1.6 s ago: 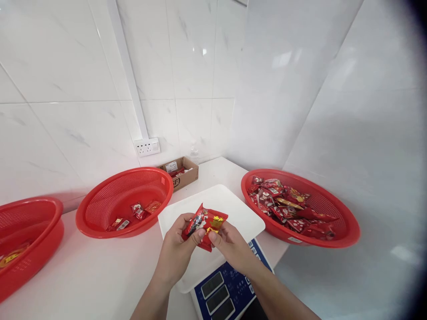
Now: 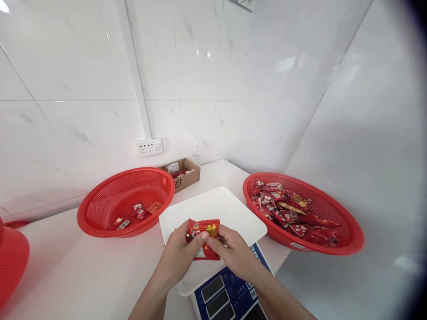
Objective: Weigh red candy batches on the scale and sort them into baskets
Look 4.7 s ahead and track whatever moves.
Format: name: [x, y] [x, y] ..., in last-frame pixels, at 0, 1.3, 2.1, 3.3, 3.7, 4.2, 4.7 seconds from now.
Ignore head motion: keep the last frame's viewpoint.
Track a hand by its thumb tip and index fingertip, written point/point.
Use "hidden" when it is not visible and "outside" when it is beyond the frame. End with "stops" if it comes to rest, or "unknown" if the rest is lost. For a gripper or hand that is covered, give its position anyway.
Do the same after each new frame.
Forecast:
large red candy packet with yellow print: [204, 238] [206, 226] [202, 230] [210, 235] [211, 241] [213, 239] [203, 228]
left hand: [208, 229]/[206, 233] [210, 230]/[214, 227] [207, 227]/[212, 233] [208, 227]/[209, 233] [202, 221]/[202, 230] [207, 228]/[207, 228] [206, 225]/[209, 219]
right hand: [206, 235]/[196, 227] [210, 228]/[209, 243] [208, 234]/[198, 237] [214, 221]/[211, 230] [212, 223]/[211, 228] [216, 216]/[216, 226] [210, 226]/[207, 227]

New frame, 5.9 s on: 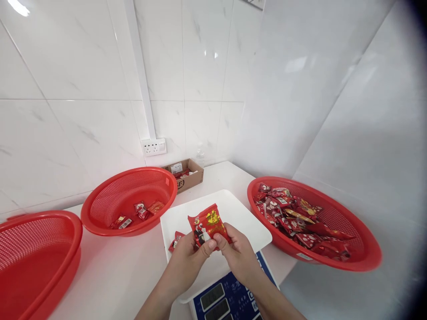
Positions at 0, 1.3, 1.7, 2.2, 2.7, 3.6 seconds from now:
large red candy packet with yellow print: [207, 228] [213, 244] [210, 232] [210, 225] stops
left hand: [216, 238]/[214, 249] [206, 231]/[208, 239] [215, 236]/[218, 234] [201, 228]/[200, 218] [177, 218]/[179, 211] [185, 221]/[189, 216]
right hand: [214, 231]/[211, 241] [217, 227]/[211, 234] [219, 227]/[211, 227] [216, 221]/[210, 219] [202, 239]/[203, 217] [198, 240]/[201, 226]

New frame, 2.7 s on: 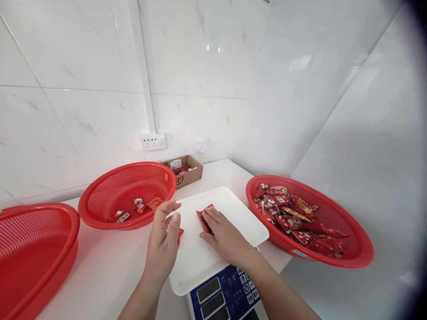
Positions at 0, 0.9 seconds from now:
left hand: [176, 212]/[177, 205] [184, 216]/[188, 211]
right hand: [200, 234]/[202, 212] [196, 235]/[199, 221]

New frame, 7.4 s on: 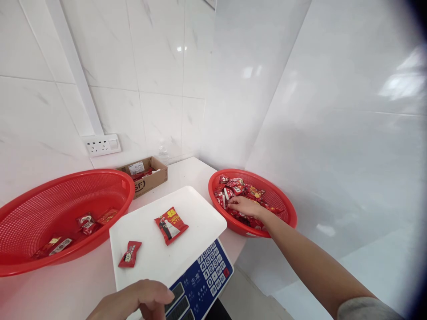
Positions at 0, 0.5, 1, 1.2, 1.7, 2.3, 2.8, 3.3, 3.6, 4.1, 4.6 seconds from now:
small red candy with round white logo: hidden hidden hidden [193, 216] [186, 216] [188, 218] [189, 216] [184, 218] [186, 217] [180, 223] [182, 221]
small red wrapped candy: hidden hidden hidden [200, 210] [198, 214] [196, 224] [189, 210] stops
right hand: [227, 206]/[229, 208] [229, 194]/[232, 201] [211, 194]/[215, 201] [190, 204]/[193, 208] [189, 202]/[189, 202] [194, 224]/[187, 212] [189, 217]/[185, 210] [185, 220]/[181, 213] [187, 217]/[182, 206] [178, 230]/[170, 221] [190, 220]/[183, 210]

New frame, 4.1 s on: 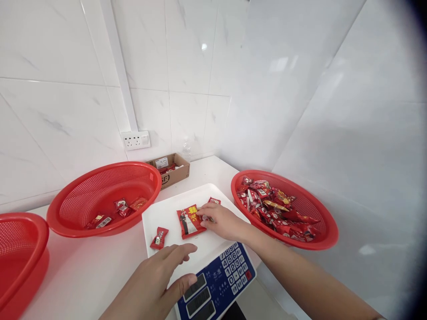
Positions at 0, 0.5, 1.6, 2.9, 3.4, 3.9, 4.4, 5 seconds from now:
large red candy packet with yellow print: [191, 221] [191, 221] [184, 221] [182, 219] [180, 217] [193, 215] [193, 213] [191, 216]
small red candy with round white logo: [204, 217] [205, 216] [200, 216] [194, 247] [189, 249] [186, 239] [187, 237] [187, 234]
small red wrapped candy: [214, 202] [211, 204] [209, 208] [208, 219] [206, 209] hidden hidden [204, 229]
left hand: [191, 270]/[196, 251] [184, 255]/[185, 232] [186, 255]/[188, 232] [192, 259]/[195, 236] [184, 250]/[190, 239] [182, 241]/[183, 234] [182, 240]/[184, 231] [182, 240]/[185, 228]
right hand: [202, 223]/[194, 214] [213, 216]/[206, 206] [209, 225]/[202, 213] [209, 250]/[200, 235] [191, 236]/[179, 221] [195, 235]/[189, 217] [197, 229]/[192, 216] [203, 231]/[193, 222]

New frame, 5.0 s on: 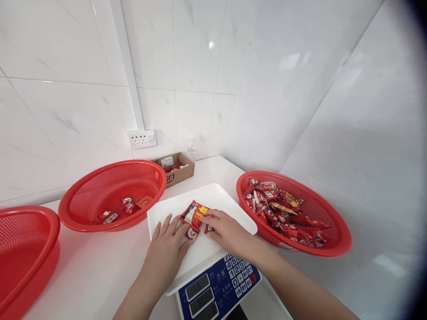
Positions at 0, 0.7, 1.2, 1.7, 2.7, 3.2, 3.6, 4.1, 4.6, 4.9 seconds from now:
large red candy packet with yellow print: [195, 215] [193, 212] [195, 210] [195, 210] [195, 210] [195, 210] [193, 210] [193, 212] [204, 217] [203, 219]
small dark red candy packet: hidden hidden hidden hidden [244, 210] [219, 213] [214, 215] [216, 206] hidden hidden
left hand: [186, 239]/[189, 227] [187, 237]/[189, 223] [185, 229]/[183, 220] [187, 232]/[186, 221] [187, 232]/[188, 223] [188, 240]/[193, 228] [187, 240]/[190, 226] [186, 241]/[188, 225] [188, 248]/[194, 234] [190, 248]/[194, 233]
right hand: [207, 231]/[197, 222] [206, 220]/[202, 209] [273, 231]/[267, 222] [260, 218]/[260, 214] [242, 193]/[244, 198] [218, 223]/[210, 217] [208, 221]/[202, 210] [193, 235]/[188, 218] [204, 226]/[201, 221] [209, 228]/[194, 223]

